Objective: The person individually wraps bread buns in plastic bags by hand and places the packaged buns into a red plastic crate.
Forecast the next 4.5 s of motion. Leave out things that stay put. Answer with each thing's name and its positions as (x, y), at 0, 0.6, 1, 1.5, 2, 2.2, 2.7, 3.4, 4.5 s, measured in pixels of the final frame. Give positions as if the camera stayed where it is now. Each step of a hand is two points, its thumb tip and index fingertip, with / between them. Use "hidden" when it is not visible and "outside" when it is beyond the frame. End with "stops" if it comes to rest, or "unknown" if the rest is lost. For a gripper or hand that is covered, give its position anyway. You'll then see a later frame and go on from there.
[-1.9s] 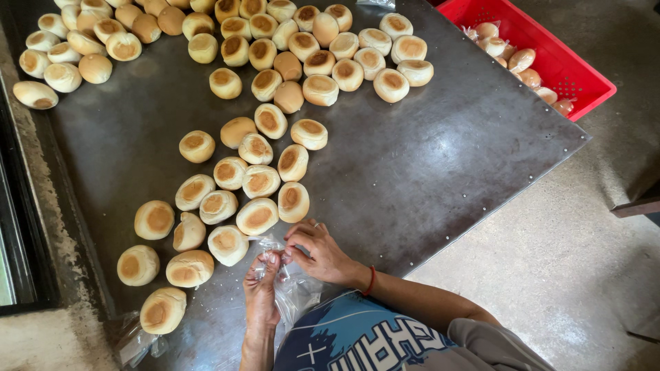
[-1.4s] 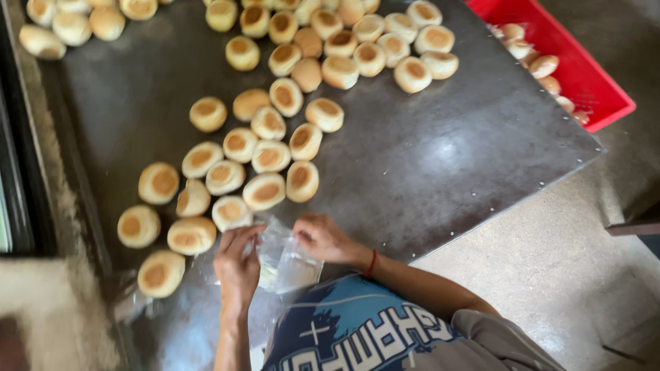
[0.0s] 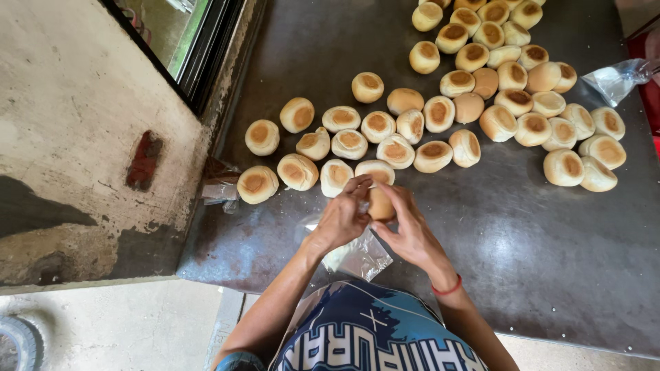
round bread bun: (381, 203) (386, 245) (429, 171) (409, 221) (392, 212) (437, 217) (393, 240) (390, 231) (600, 215)
clear plastic bag: (361, 211) (377, 241) (427, 176) (409, 220) (394, 207) (435, 218) (393, 237) (391, 228) (600, 217)
bunch of clear plastic bags: (328, 247) (292, 202) (364, 213) (320, 219) (311, 186) (368, 223) (347, 245) (364, 255) (358, 235)
left hand: (364, 214)/(374, 179) (369, 204)/(373, 200) (390, 208)/(390, 204) (382, 219)/(388, 214) (388, 185)/(391, 183) (405, 185)/(408, 180) (399, 217)/(403, 217) (394, 213)/(393, 211) (385, 196)/(387, 194)
right hand: (380, 222)/(382, 185) (404, 216)/(405, 219) (443, 218)/(439, 217) (422, 224)/(423, 226) (429, 190)/(428, 192) (460, 195)/(453, 175) (402, 204)/(401, 199) (400, 213)/(404, 207) (428, 204)/(431, 205)

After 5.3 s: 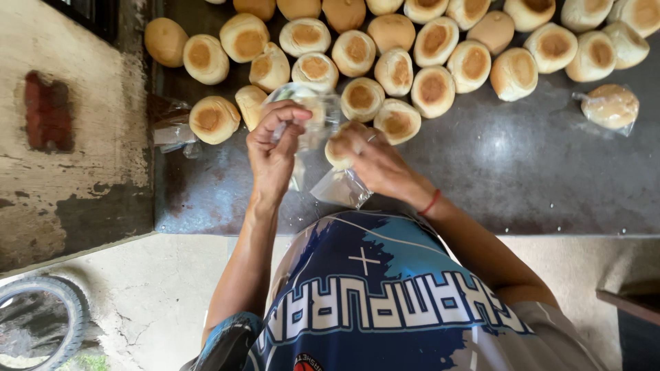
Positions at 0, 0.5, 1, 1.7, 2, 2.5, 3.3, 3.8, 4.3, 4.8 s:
round bread bun: (341, 150) (363, 112) (381, 114) (383, 121) (374, 128) (355, 139) (339, 161) (361, 131) (361, 198) (367, 180)
clear plastic bag: (307, 111) (287, 158) (333, 142) (324, 130) (325, 142) (333, 157) (334, 160) (356, 137) (357, 196) (348, 170)
bunch of clear plastic bags: (295, 170) (281, 178) (267, 185) hidden hidden hidden (259, 170) (269, 178) (277, 185) (324, 212)
left hand: (302, 124)/(306, 118) (324, 151)/(315, 118) (314, 149)/(320, 119) (317, 134)/(320, 106) (328, 149)/(338, 121) (336, 160)/(341, 107) (334, 137)/(340, 125) (344, 132)/(337, 131) (357, 169)/(355, 159) (358, 157)/(363, 154)
right hand: (359, 162)/(339, 147) (386, 120)/(380, 87) (410, 120)/(396, 103) (385, 137)/(403, 85) (385, 136)/(394, 97) (347, 156)/(346, 109) (387, 133)/(381, 133) (357, 160)/(353, 158) (371, 150)/(368, 148) (367, 164)/(365, 145)

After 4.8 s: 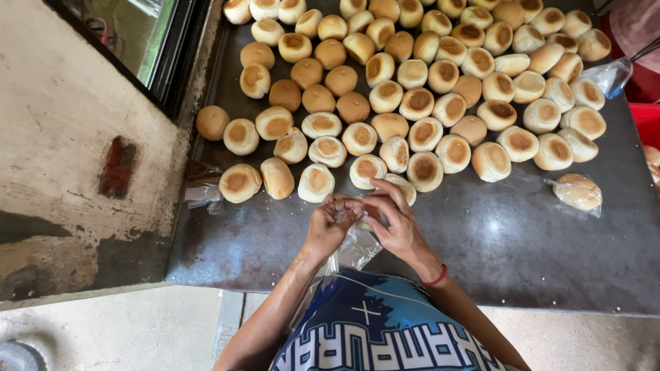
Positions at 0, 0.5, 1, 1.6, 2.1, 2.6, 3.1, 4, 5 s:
round bread bun: (371, 229) (373, 213) (430, 227) (556, 187) stops
clear plastic bag: (356, 218) (373, 212) (433, 227) (556, 188) stops
clear plastic bag: hidden hidden hidden (370, 236) (390, 198) (409, 178) (394, 196) (325, 209) (339, 210)
bunch of clear plastic bags: (330, 263) (338, 263) (338, 243) hidden hidden (335, 216) (345, 235) (321, 251) (316, 244)
left hand: (361, 214)/(366, 212) (376, 218)/(376, 215) (366, 209)/(361, 189) (355, 225)/(361, 182) (345, 175)/(352, 169) (360, 158)/(359, 140) (358, 169)/(376, 184) (324, 200)/(318, 188) (331, 192)/(340, 173)
right hand: (369, 221)/(368, 204) (383, 220)/(385, 215) (467, 224)/(464, 224) (386, 211)/(387, 210) (446, 175)/(442, 182) (448, 156)/(446, 167) (428, 181)/(433, 181) (359, 198)/(360, 162) (382, 186)/(386, 158)

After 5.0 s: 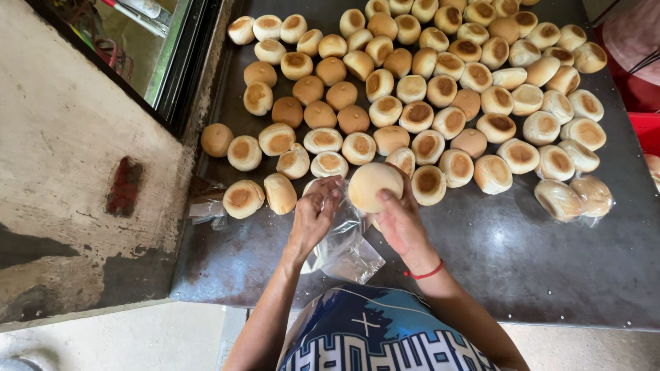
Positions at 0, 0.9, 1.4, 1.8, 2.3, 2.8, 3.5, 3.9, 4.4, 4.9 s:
round bread bun: (374, 187) (376, 198) (407, 202) (468, 206) (469, 210) (393, 220) (381, 222) (407, 212) (553, 193) (553, 193)
clear plastic bag: (342, 218) (380, 206) (421, 205) (510, 208) (534, 214) (395, 216) (379, 222) (407, 212) (554, 196) (554, 196)
bunch of clear plastic bags: (320, 253) hidden hidden (347, 246) (358, 261) (333, 262) (343, 264) (350, 259) (379, 238) hidden
left hand: (334, 201)/(342, 182) (353, 212)/(357, 185) (369, 225)/(383, 197) (372, 203)/(385, 195) (363, 219)/(367, 205) (377, 214)/(383, 213) (380, 220)/(384, 216) (375, 214)/(374, 214) (391, 206)/(393, 177) (388, 201)/(386, 187)
right hand: (383, 194)/(387, 166) (363, 224)/(358, 187) (379, 227)/(382, 196) (410, 227)/(415, 221) (430, 224)/(420, 223) (395, 212)/(390, 205) (386, 220)/(385, 212) (402, 234)/(403, 234) (460, 219)/(458, 214) (397, 209)/(397, 209)

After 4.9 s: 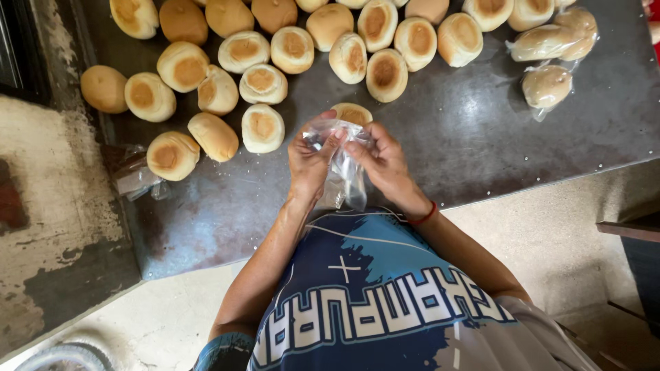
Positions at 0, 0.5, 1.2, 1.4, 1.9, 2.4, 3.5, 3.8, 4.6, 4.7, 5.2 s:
round bread bun: (351, 115) (351, 115) (351, 115) (351, 115) (356, 102) (340, 119) (331, 116) (334, 124) (347, 139) (352, 145) (388, 141)
clear plastic bag: (340, 149) (332, 150) (342, 137) (327, 151) (291, 142) (322, 132) (326, 110) (333, 120) (339, 133) (346, 142) (383, 146)
left hand: (340, 134)/(334, 117) (337, 136)/(326, 133) (324, 133)/(325, 133) (324, 140)/(329, 142) (286, 143)/(297, 125) (324, 129)/(322, 91) (316, 108)/(314, 98) (321, 108)/(318, 97) (335, 123)/(333, 111) (340, 123)/(340, 115) (361, 125)/(357, 118)
right hand: (353, 142)/(353, 141) (355, 138)/(344, 136) (361, 124)/(374, 118) (343, 137)/(349, 136) (355, 112)/(367, 81) (338, 135)/(346, 94) (356, 109)/(355, 110) (355, 106)/(357, 104) (345, 121)/(344, 112) (342, 130)/(345, 120) (417, 135)/(417, 135)

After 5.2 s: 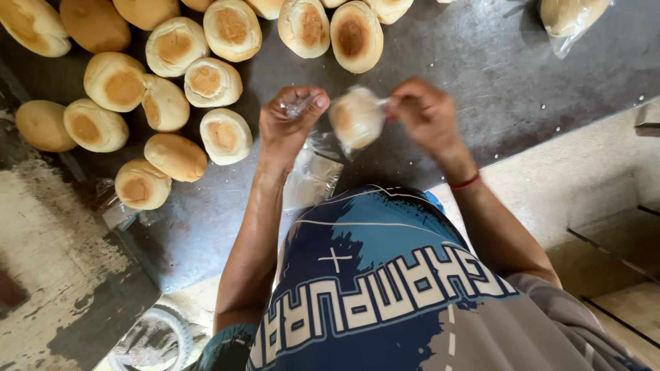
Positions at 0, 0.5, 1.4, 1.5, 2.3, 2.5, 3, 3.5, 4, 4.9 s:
round bread bun: (572, 12) (572, 12) (572, 12) outside hidden hidden hidden hidden hidden hidden
round bread bun: (356, 117) (521, 1) hidden hidden hidden hidden hidden hidden hidden hidden
clear plastic bag: (571, 18) (571, 18) (571, 18) outside hidden hidden hidden hidden hidden hidden
clear plastic bag: (358, 117) (517, 5) hidden hidden hidden hidden hidden hidden hidden hidden
flat folded clear plastic bag: (313, 177) (313, 177) (313, 177) (313, 177) (313, 177) (313, 177) (313, 177) (313, 177) (292, 163) (332, 160)
left hand: (325, 102)/(321, 93) (388, 108)/(381, 88) (588, 97)/(595, 83) (531, 115)/(532, 104) (288, 224)/(277, 221) (255, 247)/(245, 248) (317, 225)/(314, 230) (322, 218)/(307, 206) (293, 165)/(285, 157) (318, 144)/(319, 137)
right hand: (394, 99)/(393, 99) (504, 14)/outside outside outside outside outside (446, 56)/(454, 40) (433, 57)/(440, 37) (320, 145)/(305, 125) (347, 106)/(368, 109)

